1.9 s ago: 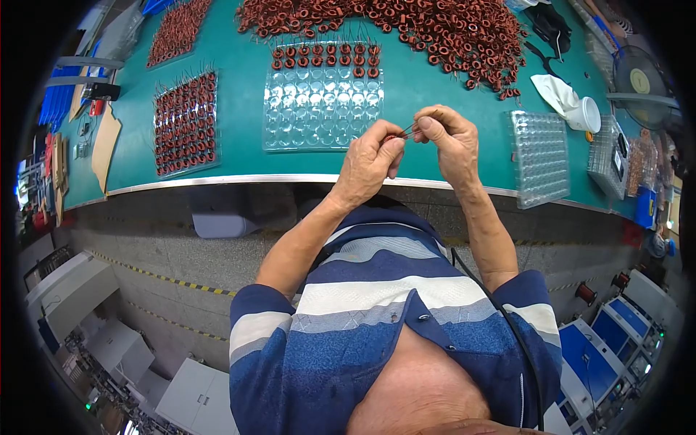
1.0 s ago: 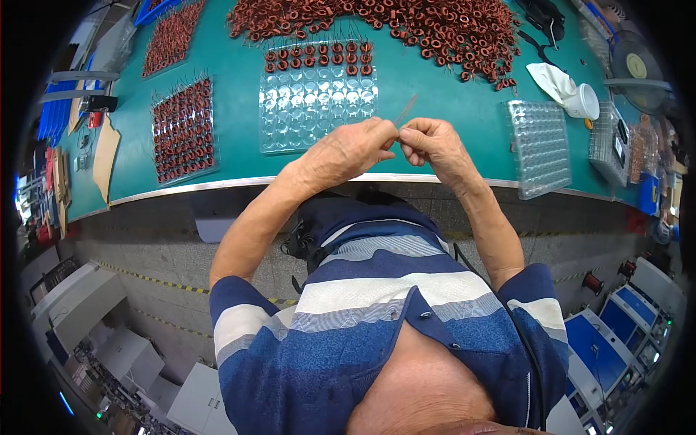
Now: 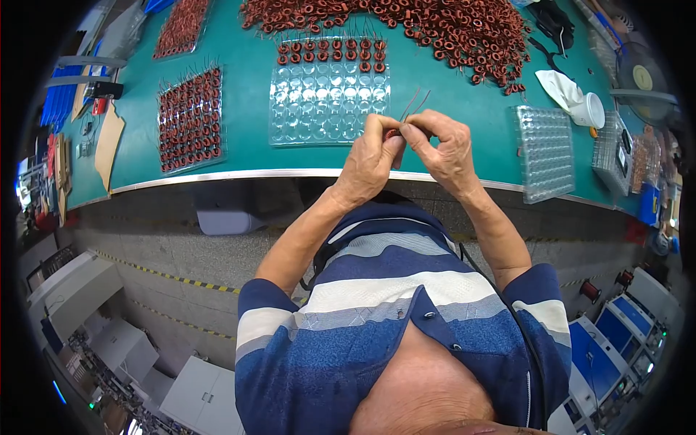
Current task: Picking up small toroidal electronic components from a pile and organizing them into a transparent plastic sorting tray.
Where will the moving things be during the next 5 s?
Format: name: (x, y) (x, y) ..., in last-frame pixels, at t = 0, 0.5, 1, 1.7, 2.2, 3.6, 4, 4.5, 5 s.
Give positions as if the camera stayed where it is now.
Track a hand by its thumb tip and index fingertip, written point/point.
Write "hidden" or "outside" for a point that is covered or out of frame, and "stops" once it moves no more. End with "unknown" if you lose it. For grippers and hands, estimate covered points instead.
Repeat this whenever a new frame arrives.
copper-wound toroidal coil: (391, 135) (398, 122) (398, 127) (376, 125) (354, 65) stops
copper-wound toroidal coil: hidden hidden hidden hidden hidden (411, 92) (416, 108) (422, 105) (422, 102)
left hand: (399, 135)/(395, 129) (399, 120)/(409, 120) (397, 124)/(405, 132) (375, 123)/(379, 126) (327, 147)/(321, 137) (401, 94)/(407, 91) (412, 101)/(418, 96) (429, 115)/(435, 99) (445, 125)/(452, 111)
right hand: (407, 125)/(407, 124) (409, 116)/(409, 110) (423, 100)/(412, 109) (383, 118)/(384, 118) (360, 62)/(362, 59) (429, 100)/(432, 108) (427, 103)/(422, 107) (437, 110)/(432, 107) (450, 120)/(450, 113)

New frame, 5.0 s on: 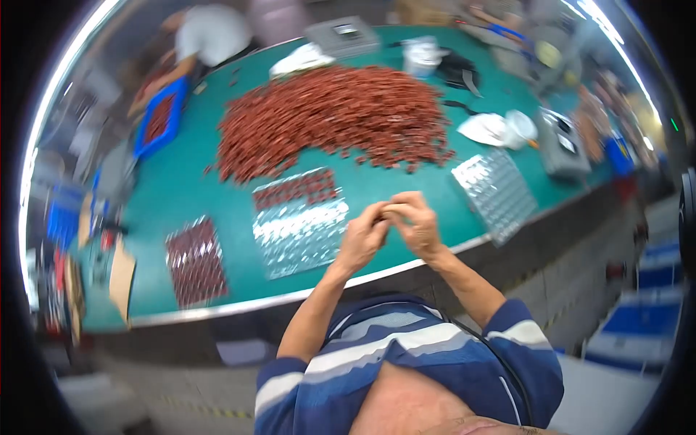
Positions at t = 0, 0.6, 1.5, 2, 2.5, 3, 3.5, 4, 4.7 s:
copper-wound toroidal coil: (365, 211) (360, 209) (354, 217) (349, 224) (360, 231) (357, 230) (365, 235) (364, 231) (359, 249)
left hand: (387, 221)/(390, 207) (371, 212)/(370, 200) (361, 220)/(357, 208) (337, 213)/(358, 222) (366, 230)/(369, 232) (357, 228)/(365, 227) (369, 234)/(376, 230) (367, 237)/(366, 223) (357, 260)/(369, 247)
right hand: (388, 216)/(386, 210) (374, 197)/(370, 202) (381, 200)/(371, 215) (370, 218)/(368, 220) (371, 226)/(374, 227) (388, 218)/(387, 222) (375, 231)/(375, 236) (375, 222)/(374, 233) (369, 243)/(368, 250)

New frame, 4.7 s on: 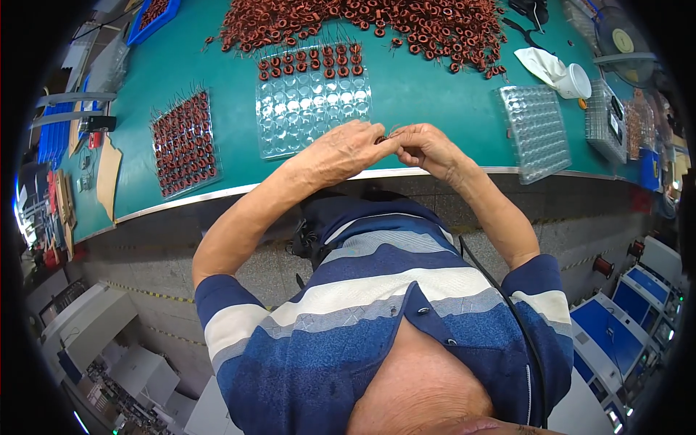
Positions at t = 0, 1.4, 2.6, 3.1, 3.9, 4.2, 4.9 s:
copper-wound toroidal coil: (382, 140) (381, 117) (365, 125) (360, 130) (354, 137) (335, 92) (315, 75)
left hand: (376, 153)/(395, 140) (387, 120)/(388, 112) (360, 123)/(371, 125) (357, 127)/(365, 129) (359, 139)/(354, 132) (321, 150)/(310, 139) (293, 178)/(288, 169)
right hand: (394, 136)/(392, 144) (402, 115)/(399, 118) (371, 122)/(370, 116) (369, 123)/(373, 121) (360, 123)/(364, 122) (339, 83)/(343, 81) (384, 43)/(388, 27)

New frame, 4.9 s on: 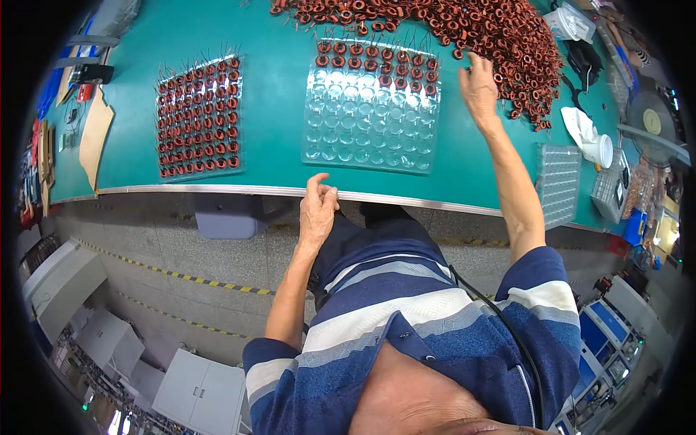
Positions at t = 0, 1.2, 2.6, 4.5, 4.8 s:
copper-wound toroidal coil: (470, 71) (437, 133) (449, 173) (460, 171) (454, 162)
left hand: (333, 189)/(327, 177) (433, 166)/(416, 136) (455, 174)/(460, 173) (474, 185)/(477, 168) (471, 175)/(470, 155)
right hand: (461, 68)/(471, 54) (451, 130)/(448, 132) (470, 179)/(474, 173) (496, 174)/(489, 170) (500, 176)/(491, 157)

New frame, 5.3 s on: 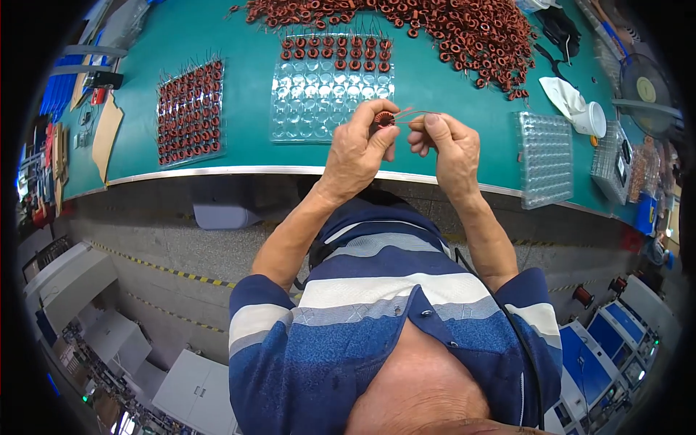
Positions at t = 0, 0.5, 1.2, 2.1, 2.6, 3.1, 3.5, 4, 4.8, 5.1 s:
copper-wound toroidal coil: (385, 119) (385, 135) (388, 148) (392, 137) (394, 138) (394, 130) (386, 132) (380, 136) (337, 118) (327, 62)
left hand: (395, 129)/(393, 112) (395, 133)/(397, 138) (400, 148)/(404, 146) (398, 142)/(399, 128) (403, 148)/(396, 135) (389, 133)/(398, 129) (383, 131)/(388, 137) (377, 136)/(382, 143) (330, 134)/(330, 125) (285, 160)/(286, 154)
right hand: (430, 115)/(414, 122) (415, 119)/(408, 125) (429, 128)/(419, 128) (411, 130)/(407, 140) (415, 139)/(419, 144) (402, 124)/(399, 113) (407, 118)/(400, 126) (402, 116)/(393, 120) (348, 109)/(349, 107) (331, 58)/(333, 55)

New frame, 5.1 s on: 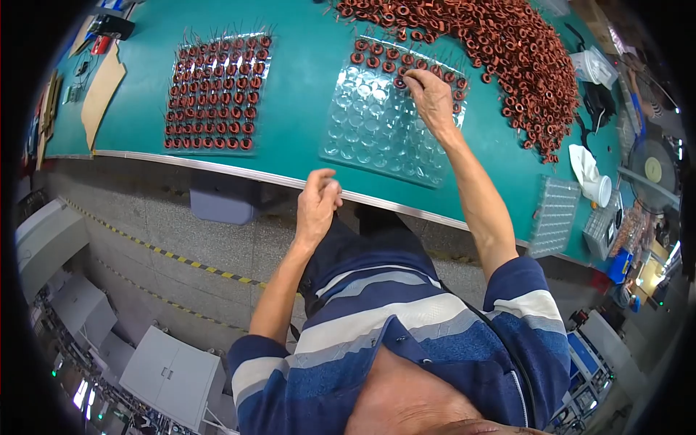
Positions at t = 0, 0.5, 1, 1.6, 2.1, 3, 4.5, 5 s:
copper-wound toroidal coil: (527, 144) (527, 144) (523, 142) (518, 137) (498, 164) (459, 197) (462, 191) (471, 188)
left hand: (334, 182)/(334, 173) (335, 186)/(336, 180) (368, 199)/(367, 191) (388, 201)/(388, 195) (402, 198)/(402, 191) (462, 201)/(464, 190) (461, 195)/(460, 182) (468, 188)/(469, 174)
right hand: (407, 80)/(407, 75) (472, 123)/(478, 116) (516, 143)/(524, 138) (511, 136)/(519, 136) (488, 161)/(495, 158) (468, 185)/(458, 181) (475, 191)/(463, 189) (491, 189)/(474, 187)

